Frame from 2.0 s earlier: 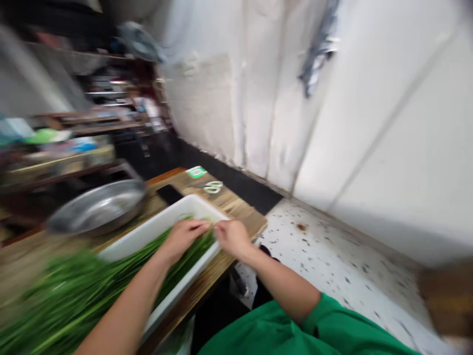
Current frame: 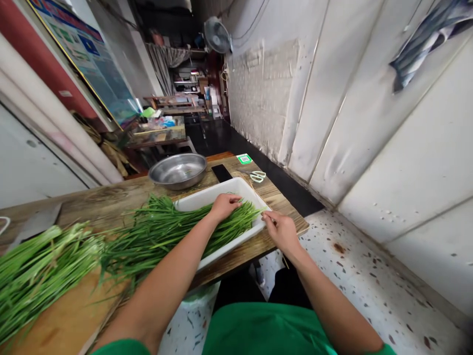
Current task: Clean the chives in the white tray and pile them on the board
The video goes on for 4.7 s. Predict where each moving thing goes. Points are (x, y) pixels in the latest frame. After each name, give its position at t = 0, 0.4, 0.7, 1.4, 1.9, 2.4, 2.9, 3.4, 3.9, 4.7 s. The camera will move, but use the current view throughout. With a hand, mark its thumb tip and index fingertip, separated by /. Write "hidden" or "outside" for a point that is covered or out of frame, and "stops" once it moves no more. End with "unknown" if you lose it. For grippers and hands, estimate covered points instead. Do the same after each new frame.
right hand: (265, 216)/(260, 215) (266, 217)/(260, 217) (264, 224)/(259, 224) (262, 221)/(257, 224) (262, 221)/(258, 226) (262, 223)/(260, 230) (262, 223)/(260, 231) (262, 223)/(260, 232) (262, 222)/(260, 231) (261, 222)/(257, 224)

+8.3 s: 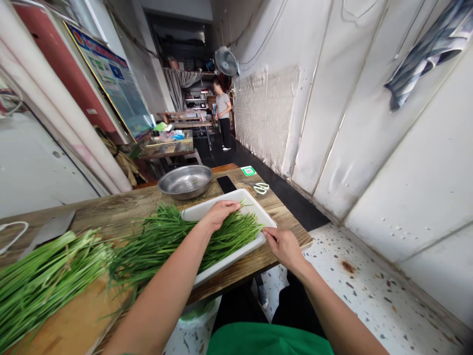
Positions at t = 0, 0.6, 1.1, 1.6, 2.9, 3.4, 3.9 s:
single green chive stalk: (238, 205) (238, 205) (237, 205) (238, 206) (210, 203) (205, 213) (208, 211)
left hand: (242, 206)/(243, 208) (243, 205)/(243, 207) (243, 205)/(243, 205) (244, 206)/(244, 208) (217, 195)/(222, 189) (244, 206)/(243, 208) (242, 213)/(242, 213)
right hand: (266, 233)/(262, 239) (267, 233)/(262, 238) (267, 233)/(261, 238) (266, 234)/(264, 244) (269, 235)/(263, 239) (273, 231)/(268, 235) (273, 223)/(273, 230)

